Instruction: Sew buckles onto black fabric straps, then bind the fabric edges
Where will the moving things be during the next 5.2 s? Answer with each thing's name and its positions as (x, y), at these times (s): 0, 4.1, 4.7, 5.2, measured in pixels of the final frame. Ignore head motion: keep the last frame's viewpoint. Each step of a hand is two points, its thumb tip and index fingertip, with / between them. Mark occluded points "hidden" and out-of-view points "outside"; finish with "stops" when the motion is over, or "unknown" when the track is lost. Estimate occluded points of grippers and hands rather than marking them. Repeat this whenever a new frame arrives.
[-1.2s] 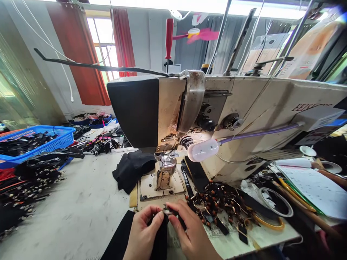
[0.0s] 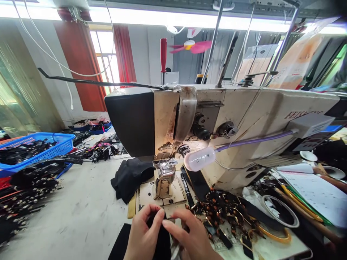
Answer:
black fabric piece: (160, 242) (158, 193) (156, 192) (154, 177)
metal thread snips: (176, 250) (179, 180) stops
right hand: (178, 226)/(169, 219) (175, 177)/(168, 179) (175, 176)/(169, 180) (175, 176)/(165, 175)

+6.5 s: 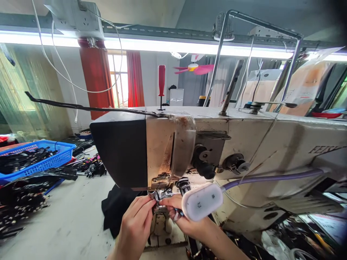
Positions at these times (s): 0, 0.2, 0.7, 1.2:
black fabric piece: (142, 196) (139, 194) (139, 194) (133, 237)
metal thread snips: (177, 214) (177, 214) (179, 219) (183, 253)
left hand: (149, 206)/(158, 203) (148, 204)/(158, 203) (149, 203)/(157, 204) (139, 219)/(143, 216)
right hand: (170, 209)/(158, 204) (170, 209)/(160, 204) (175, 217)/(165, 210) (174, 248)/(169, 233)

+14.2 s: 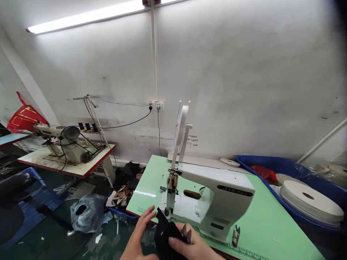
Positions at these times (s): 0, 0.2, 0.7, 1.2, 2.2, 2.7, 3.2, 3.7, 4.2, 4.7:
black fabric piece: (167, 237) (169, 220) (164, 188) (166, 186) (165, 184) (171, 196) (165, 194) (166, 181) (166, 176) (161, 167)
metal thread snips: (186, 235) (190, 205) (192, 186) (192, 185) (187, 202) (184, 211) (197, 209) (196, 195) (194, 187) (181, 179)
left hand: (164, 253)/(161, 225) (156, 210)/(153, 211) (162, 170)/(158, 177) (164, 167)/(161, 172) (166, 163)/(163, 167) (161, 195)/(177, 214) (147, 190)/(145, 187) (153, 176)/(151, 171) (156, 170)/(155, 165) (165, 171)/(161, 166)
right hand: (170, 237)/(167, 243) (174, 199)/(173, 201) (181, 180)/(177, 181) (182, 177)/(177, 177) (182, 176)/(178, 175) (172, 203)/(173, 207) (183, 197)/(185, 209) (186, 187)/(190, 198) (185, 179)/(189, 189) (183, 182)/(181, 180)

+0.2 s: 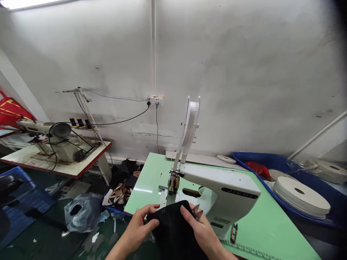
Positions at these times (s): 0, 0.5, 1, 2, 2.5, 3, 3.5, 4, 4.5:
black fabric piece: (175, 231) (166, 193) (168, 190) (166, 187) (174, 200) (167, 198) (168, 184) (168, 178) (163, 170)
metal thread snips: (197, 214) (197, 189) (196, 188) (191, 206) (188, 217) (204, 216) (201, 200) (199, 190) (184, 183)
left hand: (160, 219)/(156, 220) (164, 174)/(160, 180) (166, 170)/(162, 175) (168, 165)/(164, 169) (162, 199)/(180, 219) (147, 194)/(145, 189) (154, 179)/(152, 174) (157, 172)/(155, 166) (167, 174)/(162, 168)
right hand: (180, 208)/(177, 208) (184, 183)/(180, 184) (185, 180)/(179, 180) (184, 178)/(179, 176) (175, 208)/(175, 212) (188, 204)/(190, 216) (190, 191)/(195, 203) (189, 183)/(192, 193) (187, 186)/(185, 183)

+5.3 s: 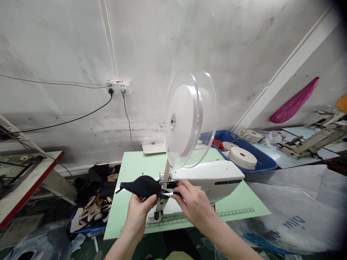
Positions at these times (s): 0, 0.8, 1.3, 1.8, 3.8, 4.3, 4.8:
black fabric piece: (146, 186) (154, 190) (144, 173) (133, 173) hidden (118, 233) (112, 228)
metal thread snips: (171, 194) (190, 199) (180, 197) hidden outside outside (144, 258)
left hand: (156, 193)/(147, 183) (150, 188)/(149, 188) (148, 171)/(146, 169) (121, 171)/(122, 165) unknown
right hand: (174, 194)/(173, 194) (184, 195)/(186, 206) (181, 184)/(183, 192) unknown

